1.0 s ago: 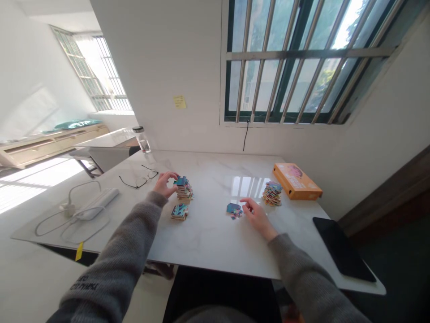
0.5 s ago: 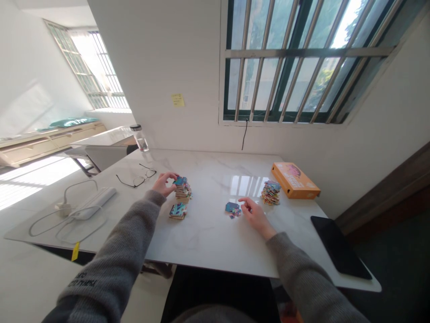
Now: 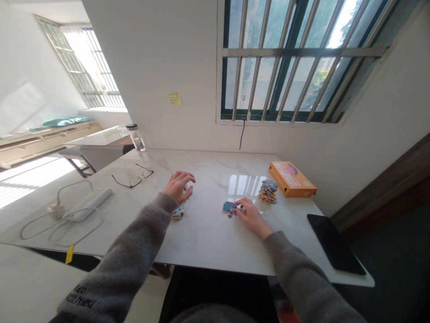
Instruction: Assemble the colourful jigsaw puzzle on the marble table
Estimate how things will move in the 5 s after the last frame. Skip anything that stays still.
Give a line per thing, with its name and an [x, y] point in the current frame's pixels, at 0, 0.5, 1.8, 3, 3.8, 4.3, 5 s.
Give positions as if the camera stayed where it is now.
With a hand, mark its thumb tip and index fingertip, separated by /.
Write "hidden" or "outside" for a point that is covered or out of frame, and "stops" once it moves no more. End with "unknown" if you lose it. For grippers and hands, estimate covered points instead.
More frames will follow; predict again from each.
dark blue puzzle piece: [228, 206] [229, 207] [225, 214] [175, 209] stops
left hand: [191, 187]/[194, 184] [224, 212]/[228, 209] [219, 221]/[224, 214] [169, 215]/[172, 211] [223, 217]/[227, 208] [226, 212]/[227, 206] [229, 217]/[233, 210]

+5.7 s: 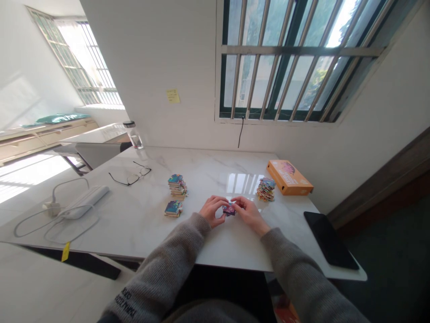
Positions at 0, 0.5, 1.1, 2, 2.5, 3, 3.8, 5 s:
magenta and purple puzzle piece: [228, 210] [222, 207] [175, 177] stops
left hand: [223, 215]/[230, 207] [213, 213]/[220, 206] [169, 182]/[172, 176] [195, 193]/[200, 192] [227, 215]/[231, 208] [225, 216]/[228, 208] [227, 216]/[231, 208] [225, 211]/[227, 204]
right hand: [232, 204]/[231, 202] [236, 202]/[233, 199] [235, 203]/[231, 200] [236, 205]/[232, 201] [232, 212]/[230, 200] [232, 213]/[229, 200] [235, 205]/[231, 195] [231, 210]/[229, 199]

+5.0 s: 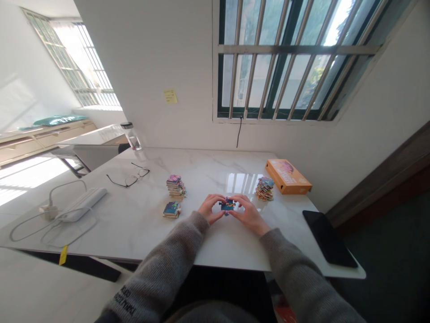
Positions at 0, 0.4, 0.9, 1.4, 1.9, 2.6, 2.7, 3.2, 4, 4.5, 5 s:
teal multicoloured puzzle piece: [228, 205] [226, 204] [220, 203] [174, 176] stops
left hand: [224, 212]/[226, 204] [222, 212]/[225, 204] [214, 209]/[218, 202] [169, 181]/[171, 176] [167, 182]/[169, 176] [172, 180]/[174, 175] [179, 181]/[182, 178] [223, 216]/[225, 204] [226, 215]/[226, 209] [226, 218]/[231, 211] [226, 213]/[226, 202]
right hand: [229, 211]/[228, 199] [229, 211]/[228, 199] [236, 204]/[233, 195] [234, 205]/[230, 197] [234, 205]/[230, 198] [233, 210]/[227, 203] [233, 212]/[227, 204] [232, 213]/[227, 202] [232, 208]/[228, 202] [232, 206]/[230, 197] [230, 211]/[229, 202]

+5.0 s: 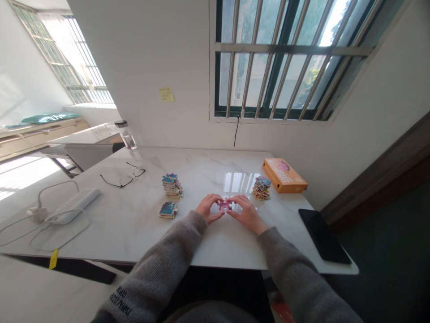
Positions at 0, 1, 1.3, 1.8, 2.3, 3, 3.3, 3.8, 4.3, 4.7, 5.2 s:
dark blue puzzle piece: [167, 208] [167, 208] [167, 208] [167, 208] [167, 208] [167, 208] [164, 209] [158, 210] [161, 212] [182, 217] [202, 218]
light pink puzzle piece: [224, 205] [262, 179] stops
short stack of puzzle pieces: [168, 212] [168, 212] [168, 212] [168, 212] [168, 212] [168, 212] [165, 212] [160, 213] [163, 214] [183, 218] [203, 220]
left hand: [223, 213]/[224, 202] [221, 212]/[224, 201] [221, 212]/[225, 206] [220, 218]/[222, 209] [207, 223]/[204, 208] [196, 225]/[199, 213] [174, 217]/[173, 207] [157, 220]/[160, 211] [161, 220]/[162, 212] [181, 224]/[182, 215] [204, 228]/[203, 217]
right hand: [227, 210]/[226, 202] [267, 182]/[266, 178] [266, 186]/[263, 181] [235, 207]/[229, 204] [235, 207]/[229, 204] [234, 208]/[229, 206] [234, 209]/[229, 207] [234, 208]/[229, 207] [234, 208]/[229, 206] [232, 208]/[227, 207] [207, 218]/[204, 203]

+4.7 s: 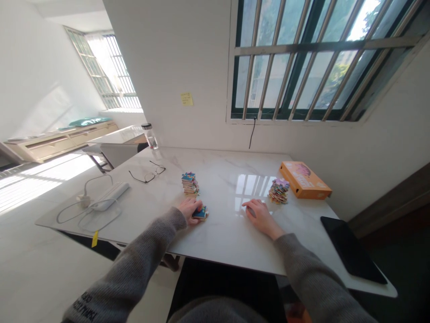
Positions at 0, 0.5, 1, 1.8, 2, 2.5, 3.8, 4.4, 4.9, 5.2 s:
dark blue puzzle piece: [200, 213] [218, 215] [221, 214] [230, 208] [226, 206] [218, 202] [218, 205] [222, 202] [225, 200] [227, 198]
short stack of puzzle pieces: [200, 214] [220, 217] [221, 215] [231, 210] [232, 203] [231, 206] [238, 207] [250, 201] [245, 203] [237, 211]
turquoise and white patterned puzzle piece: hidden hidden hidden hidden hidden hidden [229, 206] [241, 198] [232, 199] [234, 201]
left hand: [197, 220]/[198, 211] [219, 226]/[218, 215] [220, 224]/[218, 205] [232, 216]/[233, 200] [229, 207]/[231, 204] [223, 205]/[225, 205] [222, 209]/[225, 203] [229, 203]/[234, 200] [234, 207]/[235, 193] [230, 214]/[231, 207]
right hand: [248, 209]/[242, 207] [222, 216]/[220, 201] [222, 224]/[219, 202] [233, 204]/[231, 201] [230, 209]/[228, 199] [231, 206]/[228, 202] [236, 208]/[234, 201] [249, 201]/[246, 193] [245, 202]/[243, 194] [240, 214]/[233, 201]

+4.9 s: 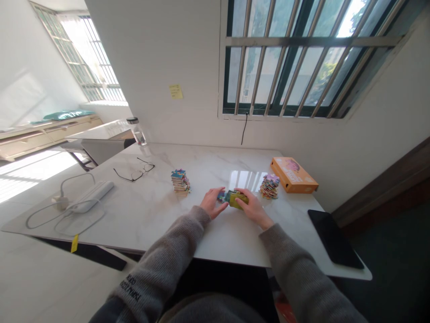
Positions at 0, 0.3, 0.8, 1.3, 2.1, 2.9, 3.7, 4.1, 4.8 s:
short stack of puzzle pieces: [236, 199] [228, 208] [226, 208] [211, 214] [173, 204] [171, 199] [168, 201] stops
left hand: [226, 204]/[226, 190] [222, 210]/[223, 204] [222, 214]/[223, 210] [207, 217]/[211, 213] [171, 209]/[173, 207] [175, 206]/[180, 204] [214, 209]/[213, 194] [213, 204]/[209, 191] [211, 208]/[208, 195]
right hand: [237, 199]/[234, 190] [232, 211]/[224, 198] [232, 214]/[225, 205] [231, 211]/[225, 202] [232, 210]/[226, 197] [233, 207]/[228, 195] [233, 206]/[227, 203] stops

